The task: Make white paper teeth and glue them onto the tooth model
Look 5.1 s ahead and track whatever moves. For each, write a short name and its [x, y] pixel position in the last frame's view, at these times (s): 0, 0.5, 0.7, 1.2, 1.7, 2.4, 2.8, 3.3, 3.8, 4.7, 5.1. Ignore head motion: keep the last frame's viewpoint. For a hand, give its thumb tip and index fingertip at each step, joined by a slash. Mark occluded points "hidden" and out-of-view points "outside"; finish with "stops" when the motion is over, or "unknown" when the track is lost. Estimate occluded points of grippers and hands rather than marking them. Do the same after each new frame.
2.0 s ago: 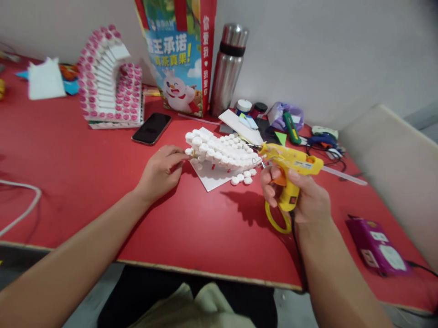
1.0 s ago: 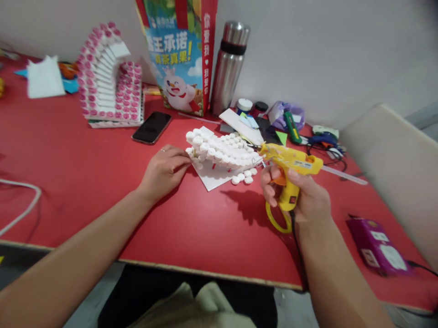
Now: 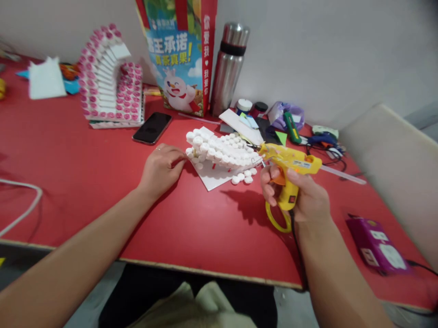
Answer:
yellow hot glue gun: [290, 164] [295, 163] [297, 163] [295, 163] [317, 156] [324, 154] [320, 158] [311, 158] [308, 158] [308, 167] [325, 179]
white paper tooth: hidden hidden hidden hidden hidden hidden [253, 185] [249, 176] [244, 173] [249, 182] [249, 182]
left hand: [183, 158]/[187, 160] [186, 169]/[203, 169] [188, 169]/[203, 169] [188, 168]/[203, 169] [233, 186]/[240, 183] [250, 187]/[251, 188] [258, 189]/[254, 178] [252, 182]/[253, 171] [240, 173]/[248, 176] [256, 188]/[250, 181] [253, 184]/[251, 179]
right hand: [288, 172]/[276, 176] [293, 172]/[281, 176] [294, 171]/[281, 175] [291, 171]/[279, 177] [312, 163]/[295, 167] [320, 157]/[298, 164] [314, 166]/[294, 171] [304, 164]/[287, 169] [301, 165]/[285, 170] [299, 173]/[286, 178] [317, 182]/[299, 187]

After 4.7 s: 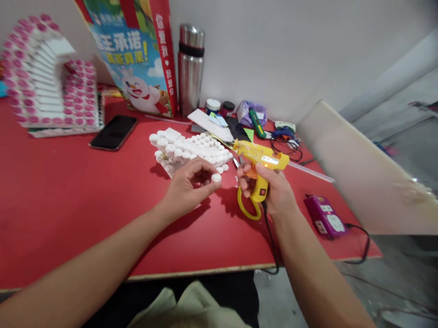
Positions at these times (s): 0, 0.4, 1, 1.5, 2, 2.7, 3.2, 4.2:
yellow hot glue gun: [262, 158] [277, 167] [258, 179] [254, 179] [255, 178] [255, 178] [261, 174] [264, 172]
white paper tooth: [216, 178] [217, 178] [212, 171] [212, 171] [212, 170] [211, 168] [213, 175] [174, 175]
left hand: [223, 183]/[217, 176] [220, 179]/[220, 174] [209, 170]/[212, 172] [208, 169]/[210, 173] [207, 170]/[209, 172] [207, 169]/[209, 170] [214, 176]/[211, 175] [176, 177]/[176, 176]
right hand: [255, 164]/[247, 169] [271, 170]/[260, 177] [249, 187]/[248, 201] [243, 188]/[247, 204] [245, 186]/[249, 204] [244, 187]/[251, 204] [251, 181]/[251, 194] [254, 179]/[252, 191]

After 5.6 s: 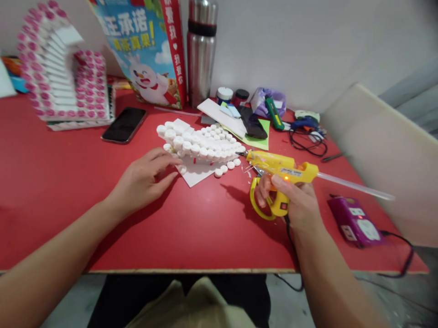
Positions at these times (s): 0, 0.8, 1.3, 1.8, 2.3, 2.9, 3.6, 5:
yellow hot glue gun: [282, 169] [283, 170] [282, 169] [284, 169] [284, 169] [288, 167] [291, 167] [290, 164]
left hand: [178, 172]/[182, 165] [182, 169]/[183, 168] [172, 168]/[179, 162] [168, 174]/[183, 170] [170, 175]/[186, 173] [203, 188]/[212, 185] [217, 178]/[221, 177] [199, 164]/[198, 152]
right hand: [270, 177]/[267, 189] [270, 177]/[266, 189] [270, 176]/[269, 190] [271, 176]/[270, 190] [271, 177]/[270, 189] [276, 173]/[268, 181] [277, 172]/[268, 178] [280, 166]/[268, 174]

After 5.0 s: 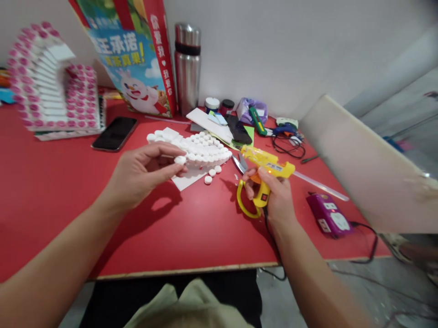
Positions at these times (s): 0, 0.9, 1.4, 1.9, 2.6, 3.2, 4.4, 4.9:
yellow hot glue gun: [268, 165] [242, 165] [233, 177] [229, 178] [230, 177] [230, 176] [250, 163] [249, 163]
white paper tooth: [180, 160] [163, 161] [179, 169] [182, 170] [180, 168] [180, 169] [175, 179] [175, 179]
left hand: [187, 167]/[186, 157] [167, 163]/[165, 153] [182, 171]/[182, 163] [183, 173]/[182, 165] [183, 170]/[184, 164] [182, 170]/[183, 164] [174, 182]/[180, 174] [175, 183]/[180, 175]
right hand: [259, 168]/[250, 175] [231, 173]/[226, 182] [222, 187]/[223, 204] [218, 188]/[224, 207] [217, 187]/[227, 208] [216, 187]/[228, 207] [240, 169]/[237, 179] [239, 169]/[237, 180]

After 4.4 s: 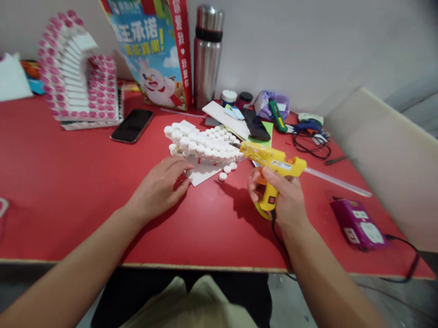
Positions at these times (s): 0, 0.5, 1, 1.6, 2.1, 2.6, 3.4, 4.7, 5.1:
yellow hot glue gun: [274, 162] [273, 162] [274, 162] [273, 162] [275, 162] [275, 162] [275, 161] [310, 154] [310, 152]
left hand: [189, 177]/[194, 170] [190, 178]/[194, 170] [190, 178]/[192, 174] [191, 176]/[193, 174] [183, 177]/[186, 173] [189, 177]/[191, 176] [176, 174]/[190, 168] [235, 167]/[235, 172] [240, 168]/[235, 174]
right hand: [262, 168]/[257, 179] [262, 167]/[256, 179] [262, 168]/[257, 180] [262, 168]/[257, 180] [263, 168]/[256, 180] [264, 168]/[257, 180] [263, 168]/[258, 179] [304, 147]/[284, 161] [301, 148]/[285, 160]

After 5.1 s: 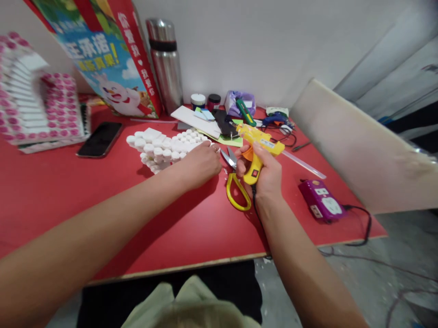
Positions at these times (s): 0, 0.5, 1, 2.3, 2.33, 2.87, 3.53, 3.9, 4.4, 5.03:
yellow hot glue gun: [261, 142] [255, 142] [222, 163] [218, 166] [217, 166] [218, 166] [226, 158] stops
white paper tooth: hidden [194, 190] [172, 169] [169, 166] [169, 166] [168, 164] [163, 185] [168, 185] [169, 185] [166, 183]
left hand: [213, 165]/[209, 172] [196, 190]/[202, 186] [175, 171]/[178, 163] [171, 168]/[172, 160] [171, 168]/[172, 160] [171, 167]/[170, 159] [162, 190]/[168, 182] [169, 188]/[176, 186] [167, 184]/[174, 188] [162, 186]/[174, 180]
right hand: [252, 140]/[243, 152] [247, 142]/[237, 153] [213, 173]/[212, 183] [208, 177]/[213, 192] [208, 177]/[213, 192] [207, 176]/[215, 191] [215, 166]/[219, 180] [218, 165]/[220, 178] stops

